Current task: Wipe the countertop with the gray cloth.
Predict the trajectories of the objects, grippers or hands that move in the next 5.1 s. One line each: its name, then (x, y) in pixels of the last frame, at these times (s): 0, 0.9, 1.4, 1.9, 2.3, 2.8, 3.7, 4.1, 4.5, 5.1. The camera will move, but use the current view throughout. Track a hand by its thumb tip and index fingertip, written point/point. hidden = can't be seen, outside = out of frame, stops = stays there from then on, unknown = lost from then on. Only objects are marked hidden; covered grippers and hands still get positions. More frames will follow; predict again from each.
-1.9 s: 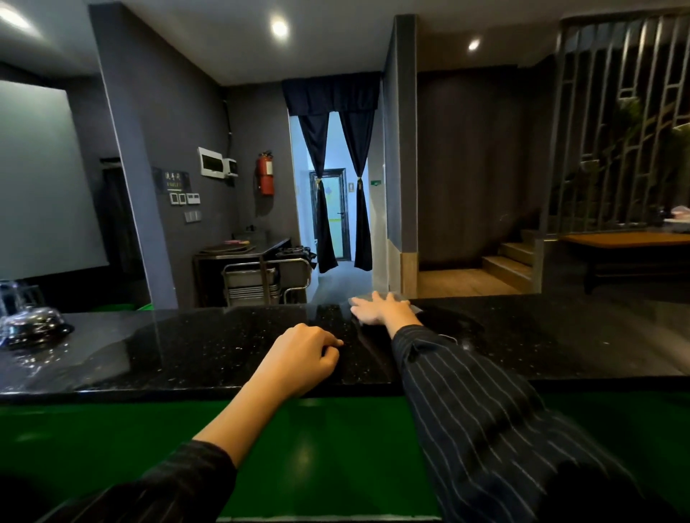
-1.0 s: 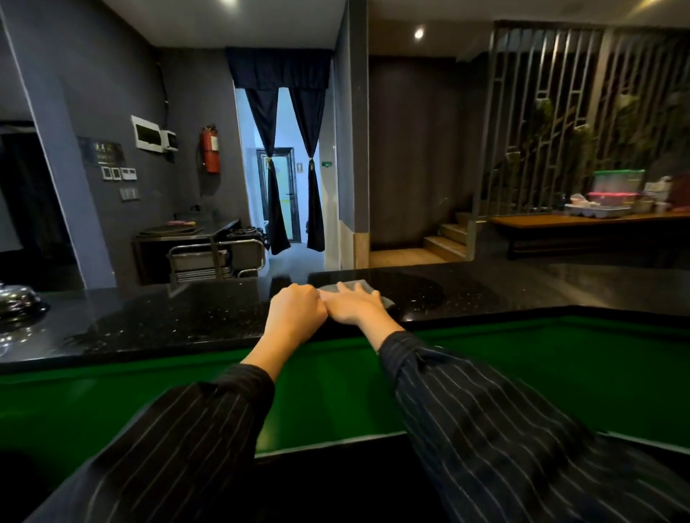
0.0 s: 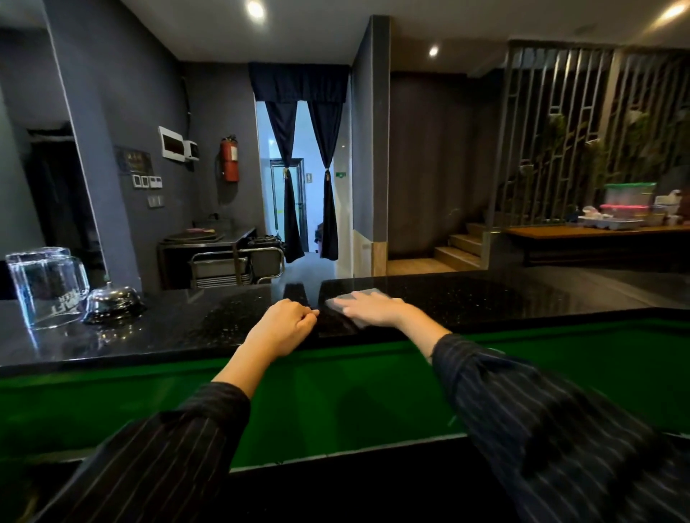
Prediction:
gray cloth: (361, 302) (423, 300) (383, 281) (354, 283) (308, 287) (318, 290) (267, 291) (256, 302) (239, 302) (291, 306)
left hand: (313, 310)/(314, 321) (310, 318)/(320, 312) (312, 313)/(320, 309) (314, 313)/(320, 305) (312, 313)/(310, 323) (212, 310)/(222, 315) (215, 323)/(219, 309) (223, 344)/(211, 318) (224, 348)/(200, 326) (195, 382)/(180, 329)
right hand: (341, 310)/(344, 297) (397, 299)/(393, 290) (351, 281)/(359, 275) (322, 282)/(334, 279) (285, 292)/(292, 282) (289, 294)/(290, 287) (244, 298)/(244, 289) (241, 307)/(235, 298) (210, 310)/(208, 301) (256, 312)/(260, 299)

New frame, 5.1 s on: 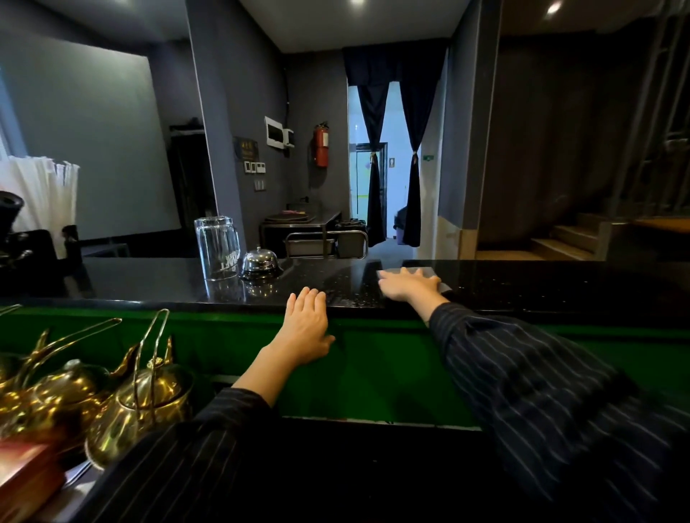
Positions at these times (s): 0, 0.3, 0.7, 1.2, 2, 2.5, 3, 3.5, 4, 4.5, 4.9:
gray cloth: (412, 279) (357, 289) (433, 285) (352, 282) (547, 290) (529, 286) (606, 272) (496, 267) (607, 271) (630, 287) outside
left hand: (333, 335)/(320, 289) (324, 343)/(319, 286) (330, 345)/(321, 285) (323, 343)/(318, 278) (340, 339)/(320, 289) (492, 285)/(471, 265) (505, 292)/(487, 280) (501, 293)/(480, 284) (503, 290)/(482, 284) (503, 296)/(485, 283) (504, 302)/(487, 285)
right hand: (381, 282)/(381, 271) (333, 297)/(319, 283) (403, 285)/(395, 277) (329, 303)/(317, 281) (519, 292)/(507, 279) (501, 292)/(480, 278) (571, 275)/(560, 263) (487, 273)/(473, 262) (577, 270)/(565, 263) (617, 286)/(597, 277) (659, 301)/(665, 287)

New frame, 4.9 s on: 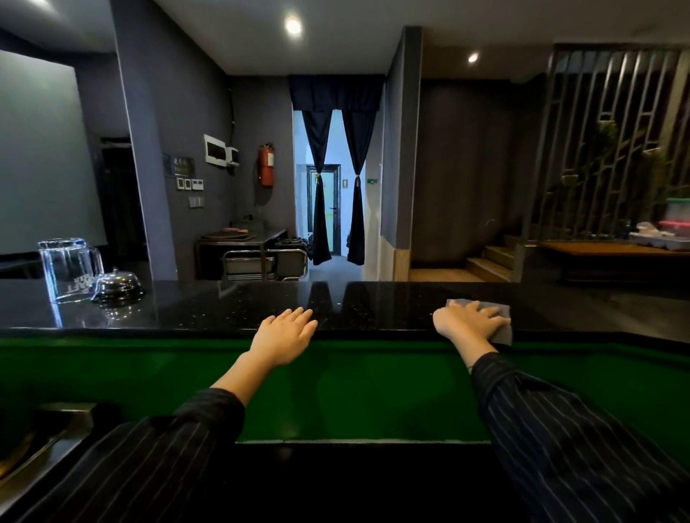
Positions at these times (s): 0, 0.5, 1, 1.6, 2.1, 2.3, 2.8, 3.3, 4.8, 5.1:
gray cloth: (482, 319) (389, 317) (212, 301) (314, 293) (182, 310) (242, 313) (302, 329) (155, 317) (83, 433) (45, 376)
left hand: (312, 323)/(310, 307) (185, 299)/(189, 285) (162, 302)/(176, 300) (143, 307)/(154, 288) (136, 303)/(139, 280) (134, 306)/(138, 285) (129, 319)/(133, 300) (110, 371)/(97, 313) (80, 378)/(91, 381) (18, 341)/(29, 349)
right hand: (444, 320)/(458, 307) (350, 311)/(366, 304) (173, 306)/(183, 298) (278, 289)/(301, 284) (148, 312)/(151, 305) (217, 308)/(213, 298) (272, 316)/(289, 323) (114, 318)/(119, 307) (113, 461)/(136, 420) (71, 377)/(84, 348)

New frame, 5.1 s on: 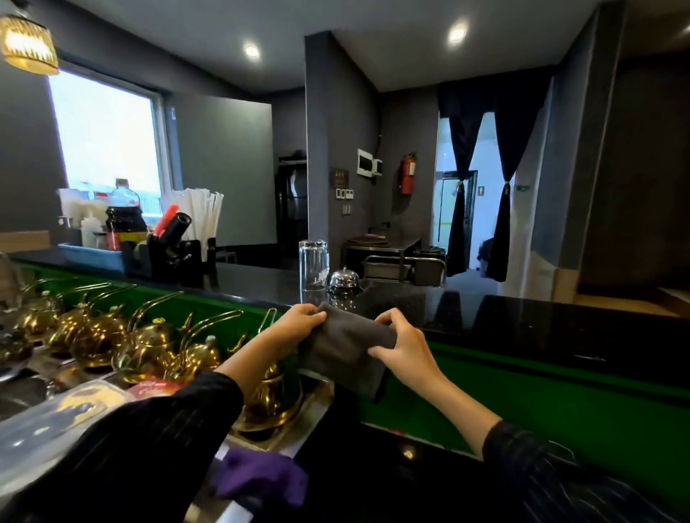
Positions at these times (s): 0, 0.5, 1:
gray cloth: (347, 347) (313, 288) (326, 294)
left hand: (326, 316)/(331, 323) (292, 278)/(303, 277) (304, 288)/(306, 287)
right hand: (369, 352)/(376, 330) (329, 269)/(332, 265) (329, 289)/(346, 289)

